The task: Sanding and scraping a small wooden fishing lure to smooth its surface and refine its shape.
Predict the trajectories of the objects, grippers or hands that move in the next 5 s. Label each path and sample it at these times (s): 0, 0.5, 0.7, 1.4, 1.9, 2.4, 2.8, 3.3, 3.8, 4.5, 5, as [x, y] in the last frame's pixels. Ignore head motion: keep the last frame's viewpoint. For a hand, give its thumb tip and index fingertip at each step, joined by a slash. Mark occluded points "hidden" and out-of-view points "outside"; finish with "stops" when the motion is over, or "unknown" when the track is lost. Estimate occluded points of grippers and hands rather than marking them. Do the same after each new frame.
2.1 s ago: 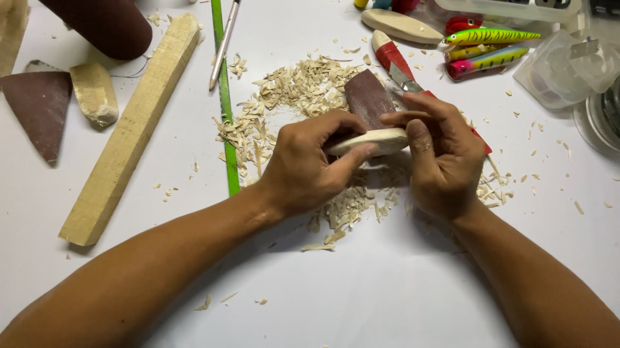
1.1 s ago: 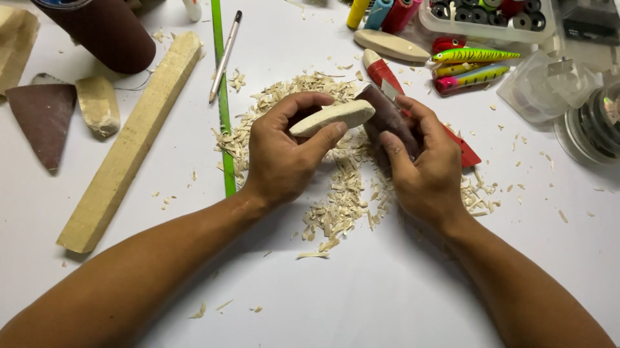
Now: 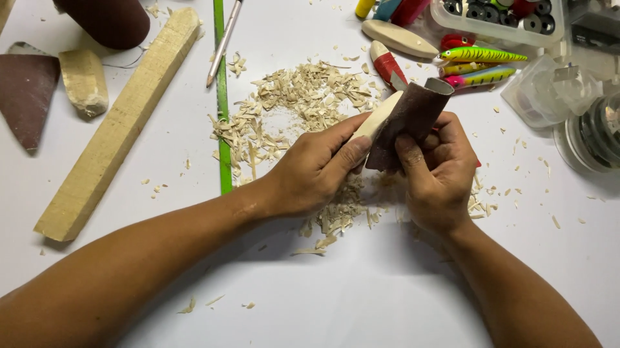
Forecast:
carved wooden lure blank: [373, 128] [367, 137] [361, 140] [366, 131] [367, 129] [367, 130] [360, 127] [358, 128] [360, 129] [367, 130] [366, 131]
folded brown sandpaper: [409, 124] [414, 121] [392, 139] [409, 119] [410, 118] [411, 116] [379, 145] [378, 148] [382, 145] [408, 120] [398, 129]
left hand: [365, 141]/[383, 116] [360, 139]/[366, 154] [359, 140]/[362, 155] [357, 134]/[361, 153] [358, 132]/[360, 154] [358, 132]/[360, 152] [356, 132]/[353, 152] [358, 135]/[360, 149] [356, 135]/[360, 148] [358, 132]/[357, 152] [358, 133]/[355, 156]
right hand: [403, 138]/[413, 126] [409, 132]/[415, 130] [387, 152]/[393, 145] [401, 131]/[409, 129] [403, 125]/[409, 124] [404, 122]/[411, 123] [375, 156]/[383, 155] [374, 160]/[381, 160] [376, 156]/[389, 158] [401, 126]/[413, 132] [394, 137]/[406, 144]

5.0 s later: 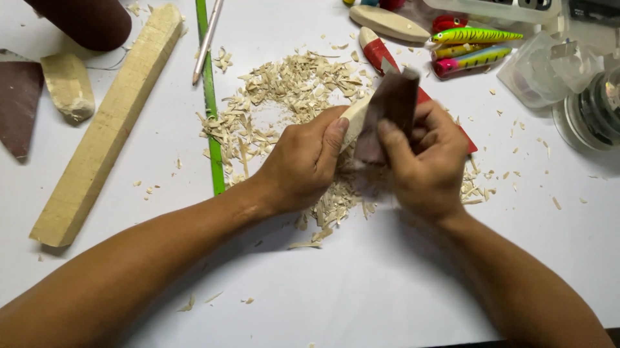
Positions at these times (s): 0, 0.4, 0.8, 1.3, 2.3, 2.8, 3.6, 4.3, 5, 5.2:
folded brown sandpaper: [387, 116] [387, 120] [394, 113] [374, 128] [361, 144] [366, 138] [367, 137] [403, 99] [368, 139] [375, 133]
left hand: [346, 122]/[345, 145] [345, 127]/[349, 142] [348, 127]/[351, 148] [346, 124]/[343, 148] [345, 124]/[350, 143] [345, 125]/[353, 140] [346, 125]/[346, 148] [345, 121]/[352, 142] [346, 125]/[364, 131] [346, 124]/[342, 154]
right hand: [384, 124]/[397, 131] [376, 133]/[391, 138] [387, 122]/[398, 122] [372, 136]/[387, 142] [357, 153]/[374, 165] [362, 149]/[380, 156] [364, 146]/[379, 153] [392, 105]/[411, 117] [361, 148]/[369, 141] [368, 137]/[385, 147]

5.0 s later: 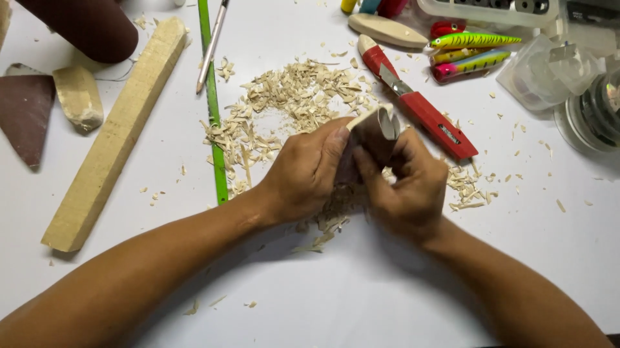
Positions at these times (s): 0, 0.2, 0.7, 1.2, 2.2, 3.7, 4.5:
folded brown sandpaper: [367, 145] [374, 138] [386, 124] [405, 101] [375, 135] [376, 136] [382, 134]
left hand: [345, 131]/[363, 136] [345, 131]/[342, 159] [344, 128]/[358, 143] [344, 128]/[364, 128] [337, 127]/[362, 121] [341, 127]/[348, 145] [342, 126]/[342, 150]
right hand: [360, 153]/[369, 146] [368, 142]/[385, 152] [381, 127]/[399, 140] [395, 108]/[415, 120] [372, 139]/[390, 151] [371, 147]/[387, 152] [372, 142]/[388, 145]

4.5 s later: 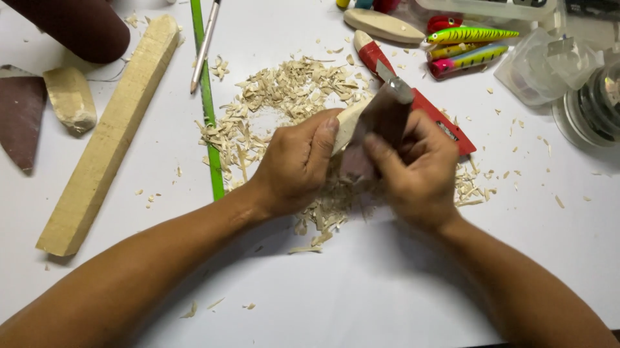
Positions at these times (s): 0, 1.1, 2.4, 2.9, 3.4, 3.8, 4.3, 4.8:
folded brown sandpaper: [377, 131] [368, 139] [375, 132] [380, 126] [389, 120] [367, 139] [364, 141] [373, 128]
left hand: [336, 124]/[337, 148] [340, 131]/[350, 145] [341, 131]/[338, 156] [339, 129]/[338, 154] [337, 127]/[342, 147] [340, 129]/[343, 150] [340, 127]/[336, 152] [341, 125]/[341, 149]
right hand: [367, 139]/[383, 142] [361, 145]/[378, 150] [368, 141]/[386, 147] [372, 133]/[389, 137] [383, 125]/[395, 129] [362, 146]/[381, 155] [357, 149]/[374, 153] [366, 134]/[385, 139]

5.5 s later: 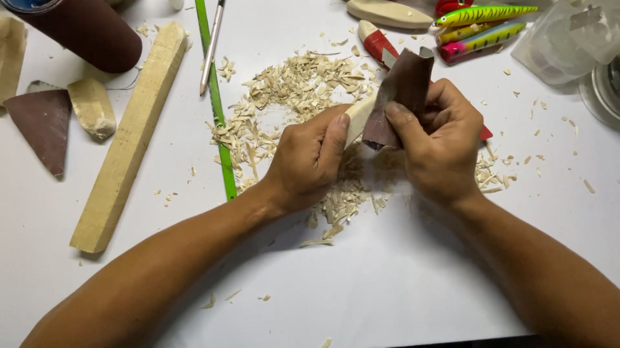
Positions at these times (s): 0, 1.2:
carved wooden lure blank: [356, 118] [343, 114]
left hand: [345, 120]/[363, 131] [320, 107]/[336, 127]

